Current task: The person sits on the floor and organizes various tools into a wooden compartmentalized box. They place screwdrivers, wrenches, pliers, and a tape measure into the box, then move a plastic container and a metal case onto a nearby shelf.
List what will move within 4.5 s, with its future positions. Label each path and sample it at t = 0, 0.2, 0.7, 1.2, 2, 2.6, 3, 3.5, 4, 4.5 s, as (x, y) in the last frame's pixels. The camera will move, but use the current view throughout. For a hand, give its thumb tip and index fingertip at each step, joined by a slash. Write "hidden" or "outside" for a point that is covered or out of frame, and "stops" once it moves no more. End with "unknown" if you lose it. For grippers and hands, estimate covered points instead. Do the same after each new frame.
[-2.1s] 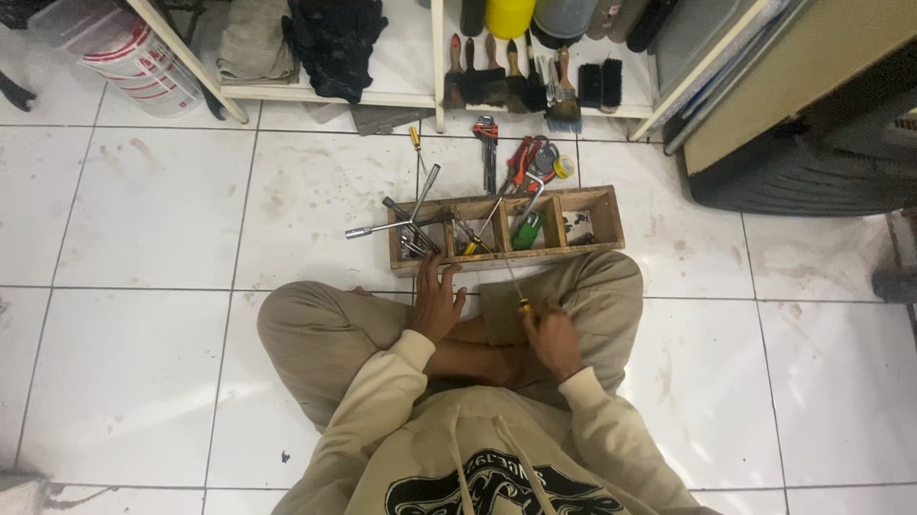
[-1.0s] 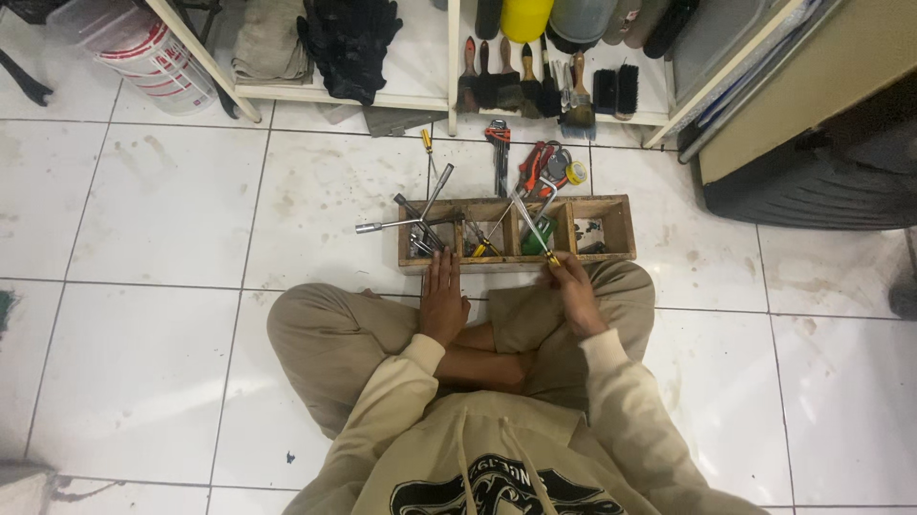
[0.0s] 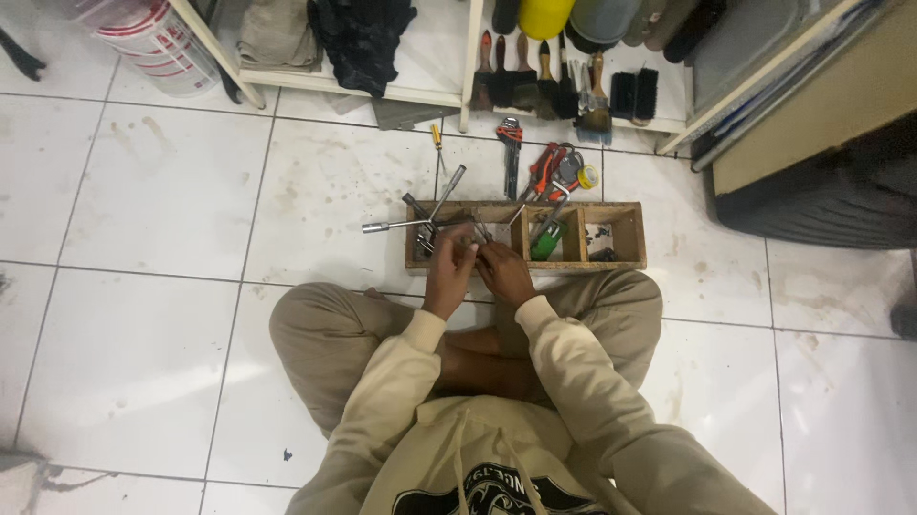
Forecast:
long screwdriver with yellow and black handle: (483, 243) (474, 241) (475, 224) stops
screwdriver with yellow and black handle: (512, 219) (512, 219) (508, 230) (485, 240) (477, 234) (483, 221) (477, 233) stops
left hand: (469, 243)/(466, 222) (469, 236)/(483, 229) (407, 231)/(413, 248) (430, 238)/(433, 255) (431, 243)/(436, 256) (437, 248)/(438, 263) (440, 249)/(442, 261) (443, 253)/(444, 266) (444, 265)/(445, 265) (436, 269)/(441, 265)
right hand: (476, 257)/(476, 255) (475, 254)/(473, 240) (512, 223)/(521, 210) (488, 215)/(488, 211) (484, 207)/(484, 204) (467, 228)/(472, 216) (485, 215)/(485, 206) (480, 218)/(476, 213) (486, 230)/(481, 221) (486, 233)/(481, 221)

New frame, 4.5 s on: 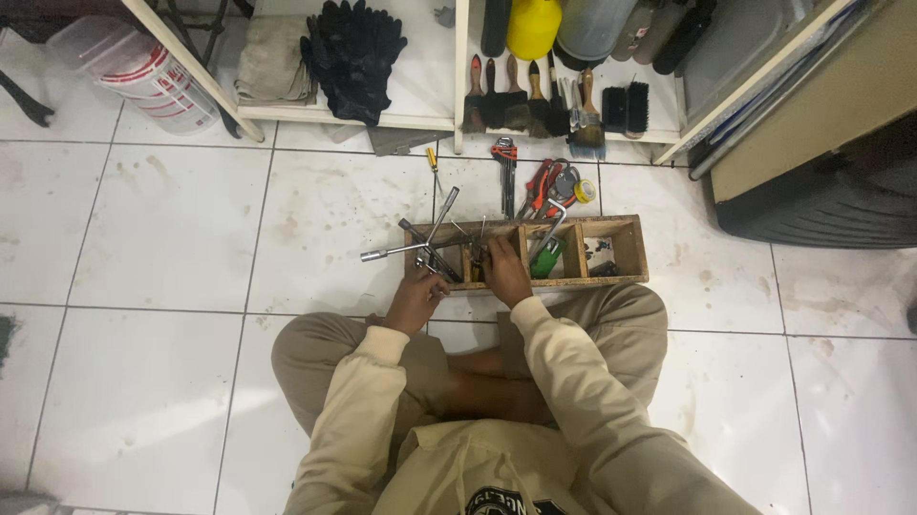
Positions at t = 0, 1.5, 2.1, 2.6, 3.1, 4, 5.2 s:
small yellow screwdriver: (434, 167) (434, 167) (434, 167) (434, 167) (434, 167) (434, 174) (456, 173)
left hand: (438, 294)/(443, 290) (447, 275)/(455, 274) (450, 252)/(453, 252) (454, 267)/(458, 271) (453, 265)/(455, 266) (449, 263)/(451, 263) (445, 264)/(449, 263)
right hand: (486, 257)/(481, 245) (491, 252)/(485, 240) (496, 251)/(487, 246) (494, 230)/(490, 226) (454, 174)/(448, 173) (454, 183)/(454, 174) (470, 180)/(475, 178)

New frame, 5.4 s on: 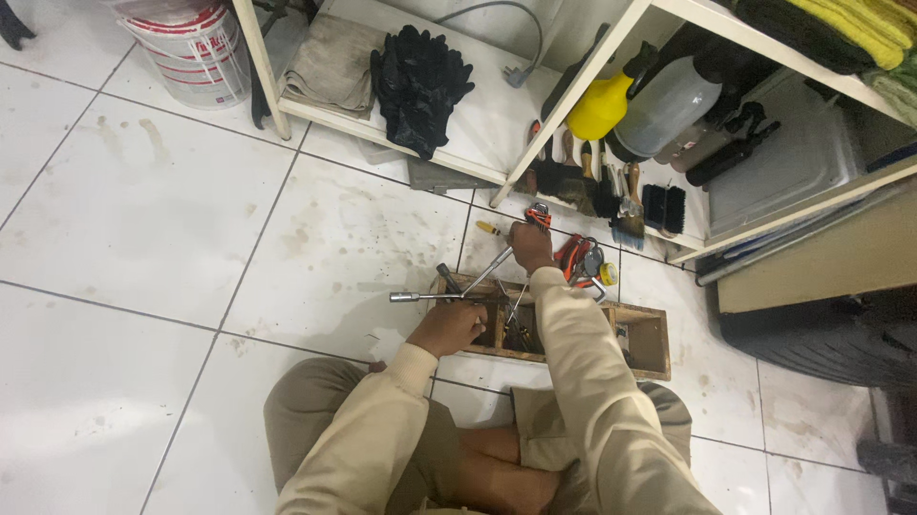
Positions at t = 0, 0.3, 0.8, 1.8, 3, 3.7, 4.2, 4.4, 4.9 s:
small yellow screwdriver: (494, 232) (506, 236) (523, 241) (528, 333) stops
left hand: (479, 324)/(480, 325) (478, 323)/(480, 324) (477, 325)/(481, 324) (481, 335)/(483, 332) (481, 339)/(485, 336) (482, 340)/(485, 335) (488, 337)/(491, 336) (493, 341)/(491, 340) (498, 341)/(494, 338)
right hand: (511, 237)/(513, 236) (520, 242)/(526, 237) (538, 242)/(540, 248) (573, 278)/(565, 271) (528, 328)/(525, 323) (520, 331)/(520, 320) (534, 316)/(537, 312) (561, 291)/(558, 292) (537, 254)/(542, 245)

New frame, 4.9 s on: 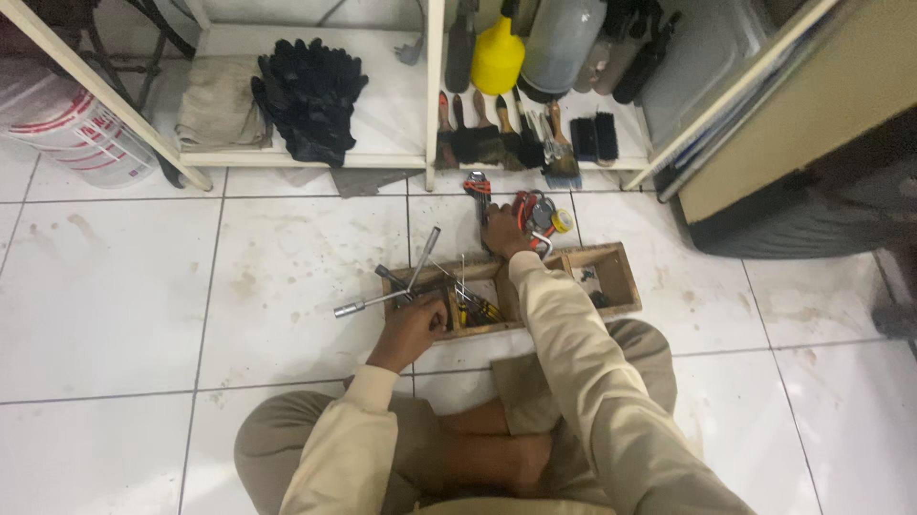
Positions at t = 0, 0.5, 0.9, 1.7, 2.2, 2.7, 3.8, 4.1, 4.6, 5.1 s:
hex key set in orange holder: (480, 197) (481, 200) (468, 198) (467, 198) (460, 193) (463, 195) (452, 197) (478, 170) (441, 261) (417, 278)
left hand: (446, 323)/(441, 322) (446, 325)/(443, 323) (443, 322)/(441, 321) (444, 323)/(445, 319) (444, 321)/(446, 316) (442, 323)/(449, 317) (435, 318)/(438, 317) (432, 319)/(436, 318) (438, 285)/(454, 274) (444, 294)/(431, 301)
right hand: (485, 223)/(489, 212) (483, 222)/(495, 208) (478, 225)/(487, 207) (481, 219)/(483, 206) (470, 212)/(462, 188) (460, 201)/(468, 178) (443, 193)/(447, 165) (460, 147)/(487, 125) (419, 222)/(440, 209) (427, 265)/(419, 214)

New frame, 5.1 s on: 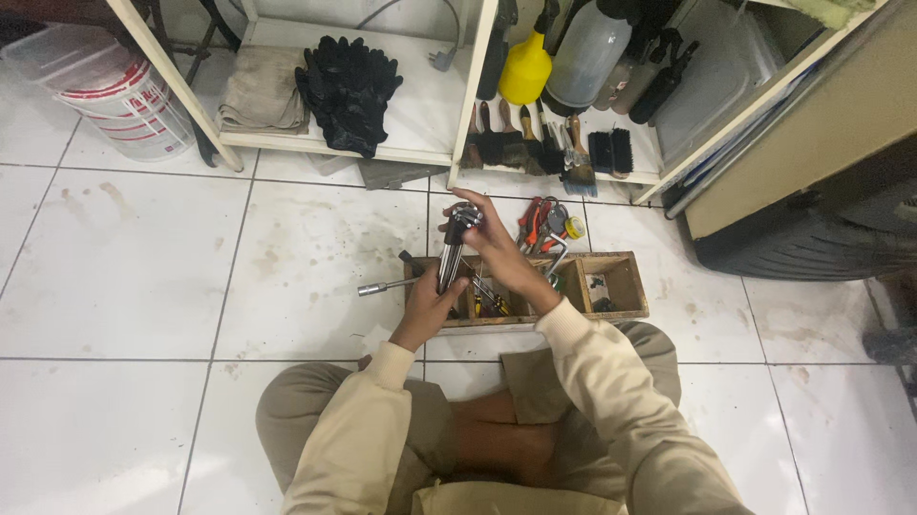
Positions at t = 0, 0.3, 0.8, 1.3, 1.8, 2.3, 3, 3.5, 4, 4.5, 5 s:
hex key set in orange holder: (456, 240) (452, 240) (461, 251) (478, 266) (474, 291) (478, 289) (469, 289) (465, 292) (469, 293) (476, 304) (480, 305)
left hand: (466, 272)/(452, 280) (452, 270)/(442, 274) (463, 277)/(447, 275) (464, 286)/(474, 306) (462, 287)/(471, 326) (460, 288)/(467, 329) (451, 288)/(459, 328) (447, 289)/(460, 333) (455, 290)/(467, 332) (466, 298)/(473, 343) (471, 301)/(479, 346)
right hand: (461, 234)/(452, 191) (477, 225)/(479, 224) (494, 238)/(491, 242) (509, 242)/(504, 252) (493, 258)/(486, 244) (502, 250)/(495, 243) (502, 252)/(495, 240) (495, 256)/(486, 245) (496, 263)/(492, 243) (498, 274)/(499, 261) (498, 280)/(504, 271)

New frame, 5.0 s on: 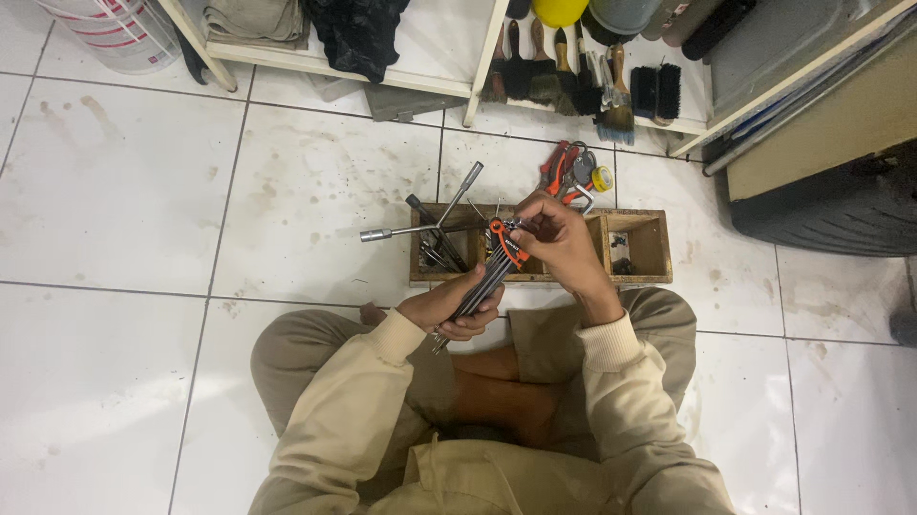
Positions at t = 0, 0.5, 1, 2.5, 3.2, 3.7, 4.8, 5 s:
hex key set in orange holder: (491, 266) (483, 251) (653, 197) (550, 222) stops
left hand: (481, 260)/(487, 309) (494, 280)/(497, 297) (479, 246)/(487, 240) (486, 272)/(490, 268) (489, 273)/(491, 270) (485, 275)/(486, 273) (469, 276)/(479, 263) (469, 273)/(480, 261)
right hand: (513, 237)/(520, 227) (485, 229)/(475, 231) (629, 172)/(650, 183) (554, 219)/(550, 197) (566, 227)/(559, 220) (605, 197)/(612, 179) (603, 203)/(598, 202) (595, 192)/(593, 184)

